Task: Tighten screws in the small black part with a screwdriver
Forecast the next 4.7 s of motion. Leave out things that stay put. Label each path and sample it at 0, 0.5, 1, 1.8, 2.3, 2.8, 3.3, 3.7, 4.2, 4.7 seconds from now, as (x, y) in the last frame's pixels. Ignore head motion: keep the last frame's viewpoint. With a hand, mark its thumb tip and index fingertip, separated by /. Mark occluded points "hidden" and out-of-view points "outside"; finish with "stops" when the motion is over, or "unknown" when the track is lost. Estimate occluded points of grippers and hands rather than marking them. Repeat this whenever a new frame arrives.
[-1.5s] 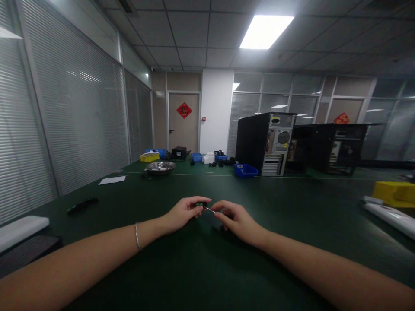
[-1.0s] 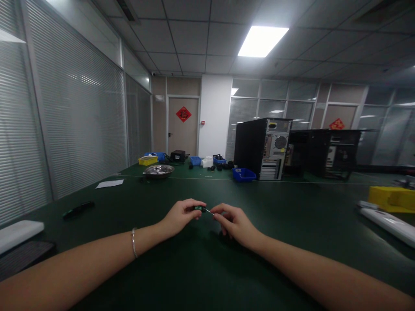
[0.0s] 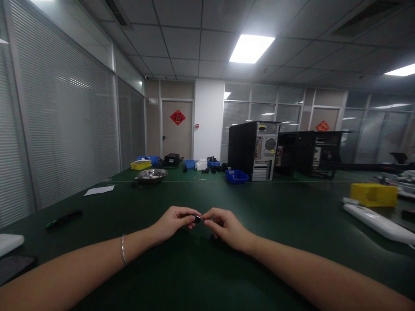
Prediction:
small screwdriver with green-black handle: (206, 221) (207, 220) (207, 219) (208, 217) (209, 218) (210, 216) (212, 232) (212, 231) (216, 222) (210, 227)
small black plastic part: (196, 219) (195, 217) (195, 217) (194, 224) (195, 228) (191, 220) (194, 223) (193, 221) (197, 224) (196, 226)
tiny green circuit board: (196, 219) (196, 217) (196, 216) hidden hidden (201, 241) (201, 241) (203, 241) (203, 224) (198, 225)
left hand: (196, 218)/(201, 215) (194, 218)/(200, 213) (194, 215)/(199, 212) (196, 226)/(203, 221) (197, 227)/(206, 228) (196, 225)/(200, 219) (196, 222)/(200, 216) (194, 218)/(201, 211) (197, 223)/(205, 215) (198, 225)/(206, 220)
right hand: (206, 224)/(202, 222) (206, 222)/(203, 221) (206, 222)/(203, 220) (208, 219)/(205, 216) (208, 219)/(204, 217) (208, 219)/(204, 218) (210, 249)/(206, 238) (209, 252)/(206, 238) (205, 231)/(210, 226) (202, 234)/(205, 231)

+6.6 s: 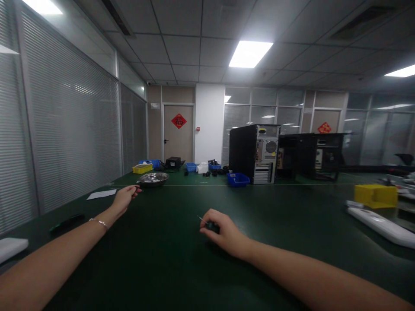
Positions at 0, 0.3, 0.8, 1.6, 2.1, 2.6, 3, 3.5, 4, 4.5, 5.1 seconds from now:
small black plastic part: (137, 189) (173, 198) (189, 219) (191, 220) (192, 219) (193, 223) (192, 223) (192, 221) (192, 218) (191, 214) (190, 211)
left hand: (138, 188)/(141, 188) (174, 196)/(178, 197) (194, 224)/(201, 217) (193, 225)/(199, 218) (192, 219)/(197, 216) (192, 221)/(198, 220) (191, 221)/(198, 219) (192, 222)/(194, 219) (191, 216)/(194, 212) (190, 215)/(192, 210) (191, 216)/(197, 210)
right hand: (204, 233)/(202, 229) (207, 223)/(205, 214) (205, 228)/(198, 216) (205, 229)/(197, 218) (205, 231)/(196, 219) (205, 234)/(196, 222) (206, 236)/(198, 220) (205, 236)/(201, 225) (205, 233)/(201, 222) (205, 231)/(201, 221) (205, 230)/(201, 220)

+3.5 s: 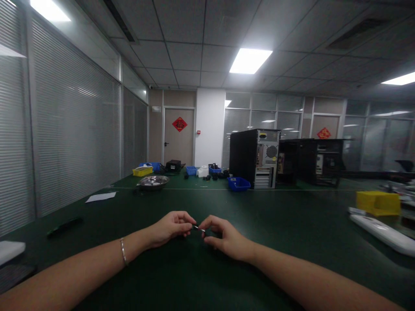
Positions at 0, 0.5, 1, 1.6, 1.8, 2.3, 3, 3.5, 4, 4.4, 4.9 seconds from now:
small black plastic part: (193, 225) (193, 222) (191, 219) (191, 216) (193, 217) (193, 223) stops
tiny green circuit board: (193, 225) (193, 222) (191, 220) (190, 217) (192, 218) (193, 223) stops
left hand: (192, 227)/(195, 224) (192, 221)/(195, 217) (191, 219)/(193, 214) (192, 220)/(198, 215) (191, 222)/(198, 212) (193, 224)/(201, 220) (190, 222)/(198, 223) (192, 221)/(199, 225) (193, 220)/(198, 228) (191, 219)/(198, 226) (191, 219)/(198, 224)
right hand: (207, 242)/(202, 231) (206, 239)/(202, 227) (206, 237)/(202, 226) (206, 235)/(202, 225) (206, 232)/(202, 224) (204, 236)/(201, 227) (205, 239)/(200, 229) stops

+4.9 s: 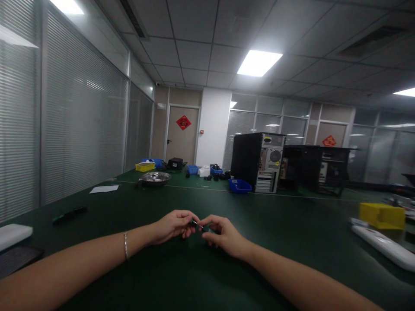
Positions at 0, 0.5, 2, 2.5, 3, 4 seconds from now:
small screwdriver with green-black handle: (206, 228) (210, 224) (216, 227) (216, 229) (215, 229) (210, 231)
small black plastic part: (193, 223) (189, 227) (197, 229) (199, 231) (199, 229) (190, 206)
tiny green circuit board: (193, 223) (190, 226) (203, 228) (203, 229) (202, 228) hidden
left hand: (194, 217)/(199, 222) (193, 219)/(193, 225) (196, 241)/(201, 226) (202, 247)/(203, 229) (202, 243)/(203, 226) (190, 208)/(192, 206)
right hand: (204, 238)/(199, 226) (207, 230)/(205, 220) (208, 237)/(210, 228) (206, 237)/(209, 230) (206, 236)/(209, 229) (205, 237)/(205, 233)

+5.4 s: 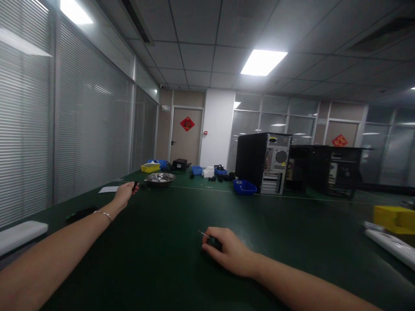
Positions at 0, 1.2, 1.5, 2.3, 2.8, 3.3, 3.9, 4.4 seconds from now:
small screwdriver with green-black handle: (211, 240) (216, 230) (215, 231) (215, 231) (216, 227) (215, 228) (225, 219) (216, 224)
small black plastic part: (135, 186) (194, 220) (194, 221) (201, 227) (198, 216) (195, 212) (194, 209) (201, 216)
tiny green circuit board: hidden (195, 220) (196, 221) (201, 227) (198, 216) (195, 212) (195, 209) (202, 216)
left hand: (136, 183)/(139, 185) (201, 229)/(205, 222) (202, 229)/(206, 224) (200, 222)/(205, 227) (198, 213)/(199, 214) (197, 215)/(198, 209) (198, 217)/(200, 211) (200, 221)/(205, 217)
right hand: (207, 249)/(204, 246) (213, 235)/(205, 223) (213, 236)/(203, 224) (212, 238)/(206, 230) (214, 231)/(209, 225) (213, 233)/(208, 226) (219, 218)/(217, 213) (214, 229)/(208, 223)

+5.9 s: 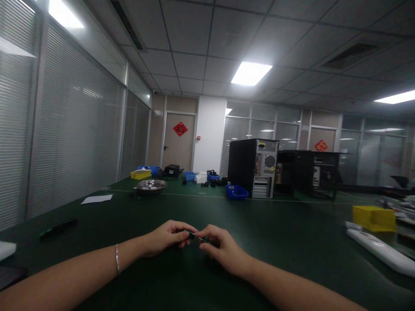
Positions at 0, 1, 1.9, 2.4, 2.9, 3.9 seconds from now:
small black plastic part: (191, 235) (192, 237) (188, 248) (185, 254) (186, 245) (185, 244)
tiny green circuit board: (191, 235) (193, 237) (199, 258) (199, 258) (200, 258) (206, 259)
left hand: (190, 237)/(198, 235) (191, 236)/(198, 236) (195, 249)/(190, 258) (185, 273)/(187, 250) (183, 260)/(192, 241) (183, 259)/(192, 240)
right hand: (202, 248)/(197, 239) (202, 249)/(197, 239) (204, 239)/(200, 231) (208, 267)/(201, 250) (206, 266)/(201, 251) (210, 263)/(208, 250)

